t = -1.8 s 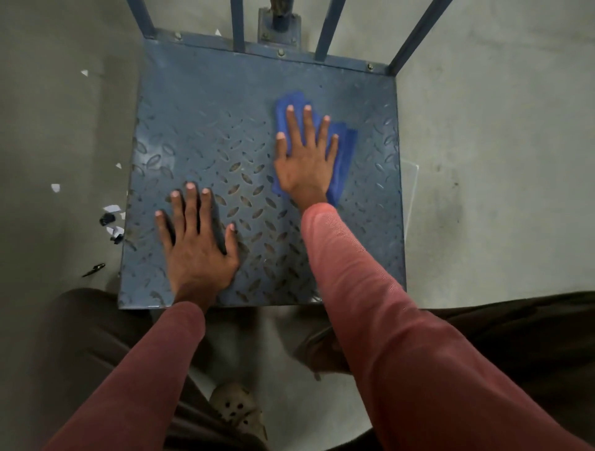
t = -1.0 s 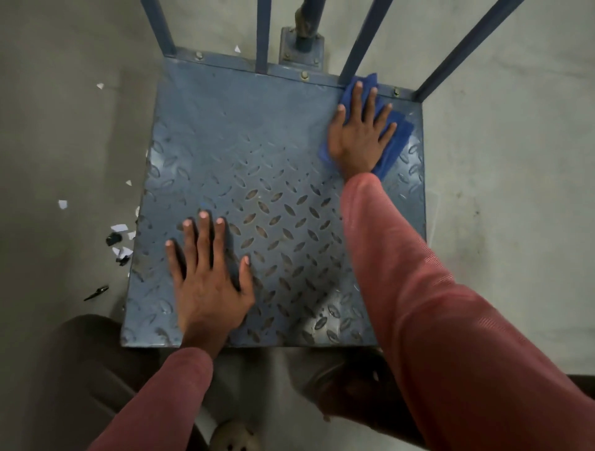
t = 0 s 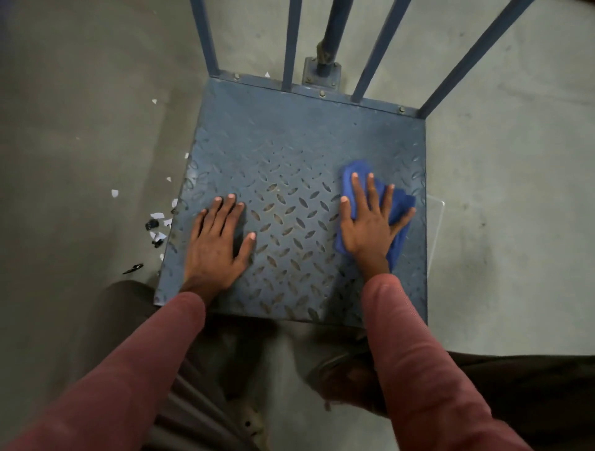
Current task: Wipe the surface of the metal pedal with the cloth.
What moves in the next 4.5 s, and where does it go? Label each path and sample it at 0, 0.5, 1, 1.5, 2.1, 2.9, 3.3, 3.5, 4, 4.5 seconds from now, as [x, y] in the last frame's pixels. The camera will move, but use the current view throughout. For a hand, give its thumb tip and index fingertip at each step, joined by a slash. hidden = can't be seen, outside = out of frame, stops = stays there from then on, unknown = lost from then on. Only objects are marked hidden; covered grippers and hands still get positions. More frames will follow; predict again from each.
blue cloth: [374, 212] [315, 146] [325, 151] [290, 167] [285, 142] [292, 133] [299, 165] [319, 178] [307, 241] [311, 168]
left hand: [249, 231]/[234, 200] [242, 218]/[219, 186] stops
right hand: [347, 200]/[362, 177] [288, 140]/[291, 115] [301, 141]/[307, 121] [265, 168]/[255, 149] [258, 143]/[251, 121] [271, 129]/[263, 112] [277, 168]/[271, 144] [293, 174]/[303, 150] [288, 254]/[292, 235] [292, 167]/[297, 153]

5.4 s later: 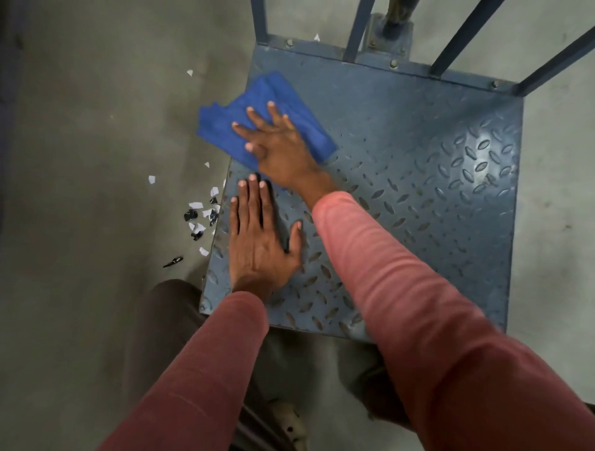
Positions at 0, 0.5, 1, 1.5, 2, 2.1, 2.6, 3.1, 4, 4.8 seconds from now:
blue cloth: [268, 128] [387, 169] [359, 126] [316, 157] [321, 118] [317, 146] [325, 132] [308, 141] [312, 113] [319, 121]
right hand: [250, 140]/[236, 119] [368, 181]/[357, 168] [344, 132]/[336, 110] [293, 163]/[299, 166] [299, 119]/[306, 118] [291, 151]/[300, 151] [303, 128]/[312, 127] [302, 159]/[294, 157] [311, 143]/[299, 138] [324, 154]/[292, 133]

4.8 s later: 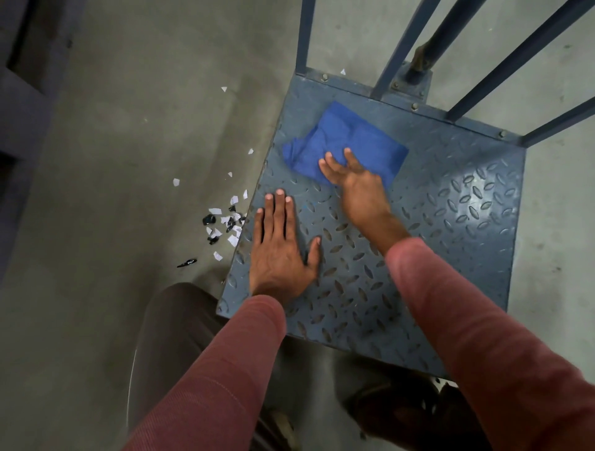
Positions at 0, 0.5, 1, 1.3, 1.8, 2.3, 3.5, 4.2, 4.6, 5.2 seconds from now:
blue cloth: [346, 149] [341, 139] [336, 163] [340, 148] [383, 182] [405, 201] [430, 188] [377, 203] [346, 172] [374, 154]
right hand: [346, 178]/[319, 156] [334, 162]/[313, 140] [364, 174]/[379, 158] [306, 130]/[370, 146] [363, 189]/[352, 167] [364, 198]/[368, 176] [389, 170]/[399, 147] [345, 192]/[346, 164] [312, 166]/[307, 140] [337, 143]/[344, 116]

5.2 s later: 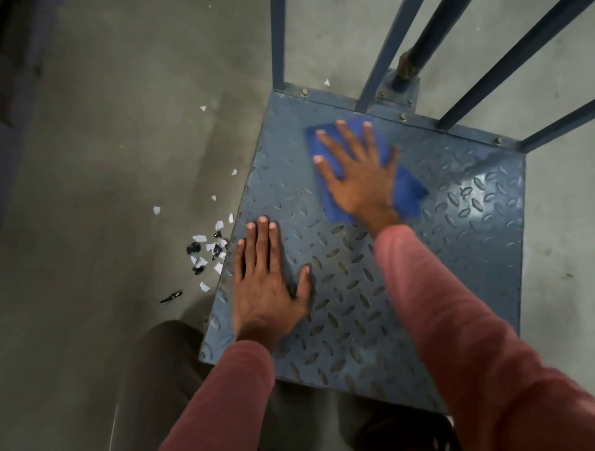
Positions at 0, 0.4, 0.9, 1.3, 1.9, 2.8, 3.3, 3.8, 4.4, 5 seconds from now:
blue cloth: [363, 170] [319, 150] [336, 159] [325, 154] [308, 151] [321, 152] [327, 147] [318, 142] [313, 142] [310, 147]
right hand: [322, 161]/[328, 132] [278, 132]/[288, 107] [312, 129]/[325, 108] [301, 126]/[305, 107] [282, 124]/[285, 104] [291, 127]/[297, 102] [291, 129]/[294, 106] [276, 121]/[289, 98] [284, 123]/[287, 104] [282, 124]/[287, 109]

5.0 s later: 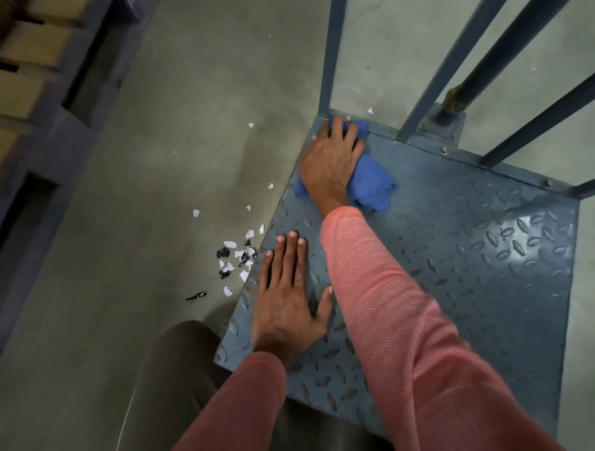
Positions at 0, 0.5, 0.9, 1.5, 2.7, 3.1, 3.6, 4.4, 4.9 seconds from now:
blue cloth: [346, 170] [383, 205] [349, 206] [347, 158] [371, 218] [369, 183] [363, 169] [353, 198] [354, 196]
right hand: [322, 146]/[329, 133] [361, 174]/[386, 153] [311, 198]/[306, 175] [310, 149]/[307, 134] [331, 205]/[325, 178] [326, 167]/[325, 143] [324, 154]/[320, 135] [306, 186]/[304, 167] [299, 174]/[312, 164]

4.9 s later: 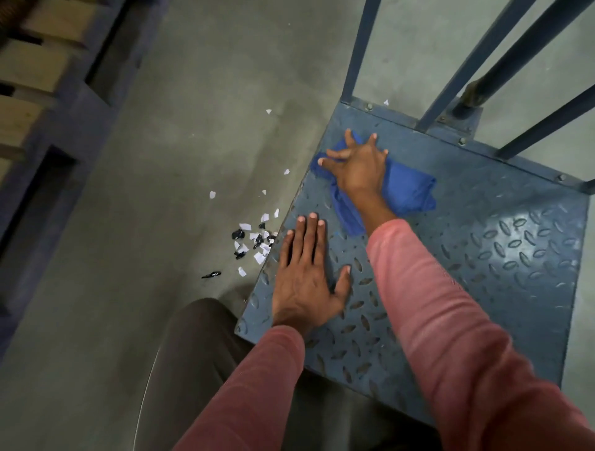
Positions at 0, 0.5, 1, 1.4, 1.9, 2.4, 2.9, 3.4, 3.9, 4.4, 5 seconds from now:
blue cloth: [372, 183] [368, 200] [371, 206] [379, 200] [399, 199] [365, 174] [430, 226] [402, 203] [365, 144] [375, 133] [395, 147]
right hand: [320, 160]/[331, 151] [323, 163]/[344, 148] [326, 172]/[333, 171] [342, 165]/[342, 175] [359, 198]/[369, 177] [331, 170]/[329, 156] [378, 220]/[398, 195] [358, 223]/[367, 195] [323, 156]/[329, 137] [351, 141]/[350, 126] [372, 145]/[367, 131]

